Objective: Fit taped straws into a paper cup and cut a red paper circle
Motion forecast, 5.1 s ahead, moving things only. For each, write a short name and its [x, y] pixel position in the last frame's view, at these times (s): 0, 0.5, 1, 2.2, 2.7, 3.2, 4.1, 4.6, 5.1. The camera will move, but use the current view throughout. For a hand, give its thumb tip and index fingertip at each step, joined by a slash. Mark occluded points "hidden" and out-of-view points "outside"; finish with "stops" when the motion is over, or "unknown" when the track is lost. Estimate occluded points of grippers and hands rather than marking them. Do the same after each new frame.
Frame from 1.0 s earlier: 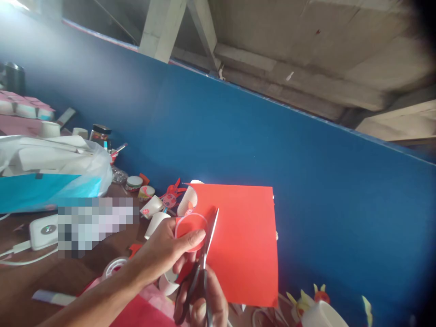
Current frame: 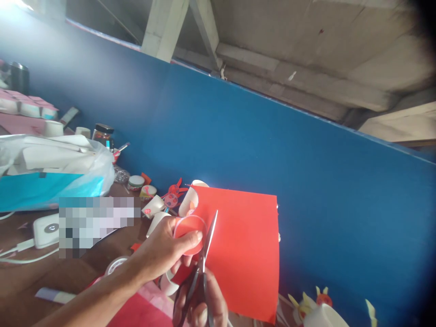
red paper sheet: [232, 250] [231, 252] [229, 253] [227, 255] [226, 256] [225, 257] stops
round clear plastic lid: [190, 234] [190, 235] [188, 235] [187, 237] [186, 236] [185, 236] [183, 237] [182, 238] [180, 238]
left hand: [203, 232]/[193, 253] [203, 232]/[193, 253] [200, 233]/[188, 257] [201, 235]/[190, 255] [200, 236]/[189, 255] [198, 238]/[187, 255] [194, 241]/[183, 256] [196, 242]/[186, 254] [190, 242]/[182, 252]

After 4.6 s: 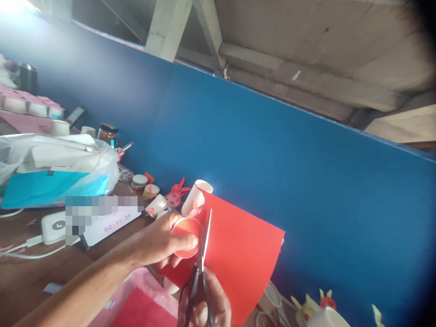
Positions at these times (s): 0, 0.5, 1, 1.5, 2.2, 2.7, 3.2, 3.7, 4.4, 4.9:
red paper sheet: [227, 258] [227, 259] [226, 259] [222, 259] [225, 260] [226, 262] [225, 262] [224, 264] [221, 265] [218, 264]
round clear plastic lid: [186, 237] [184, 237] [182, 238] [191, 235] [192, 229] [192, 232] [191, 232] [190, 232] stops
left hand: [200, 241]/[190, 253] [194, 242]/[186, 251] [193, 244]/[185, 248] [203, 244]/[188, 260] [201, 232]/[187, 249] [203, 237]/[186, 253] [202, 237]/[187, 252] stops

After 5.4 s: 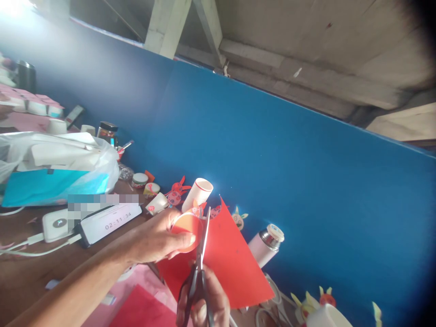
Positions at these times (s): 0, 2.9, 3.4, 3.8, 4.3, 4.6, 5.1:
red paper sheet: [217, 263] [205, 261] [203, 263] [202, 264] [202, 263] [201, 263] [195, 263]
left hand: [196, 242]/[181, 250] [202, 239]/[190, 252] [202, 240]/[191, 253] [203, 240]/[190, 254] [201, 241]/[190, 253] [199, 240]/[185, 253] [197, 240]/[190, 234]

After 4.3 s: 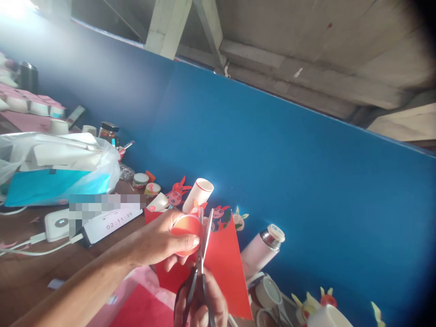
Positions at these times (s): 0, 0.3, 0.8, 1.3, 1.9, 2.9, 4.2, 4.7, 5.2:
black-handled scissors: [200, 262] [199, 262] [197, 262] [194, 265] [192, 265] [194, 264] [232, 254] [235, 252] [237, 251]
red paper sheet: [203, 263] [202, 263] [196, 262] [192, 260] [187, 259] [186, 259] [181, 284] [184, 269] [162, 294]
round clear plastic lid: [186, 235] [186, 235] [182, 237] [180, 236] [177, 239] [178, 238] [182, 240] hidden hidden
left hand: [202, 241]/[191, 253] [200, 240]/[187, 252] [198, 240]/[191, 234] [191, 239]/[187, 225] [183, 243]/[184, 230] [186, 245]/[185, 227] [189, 249]/[187, 243] [216, 318]/[216, 318] outside/[208, 325]

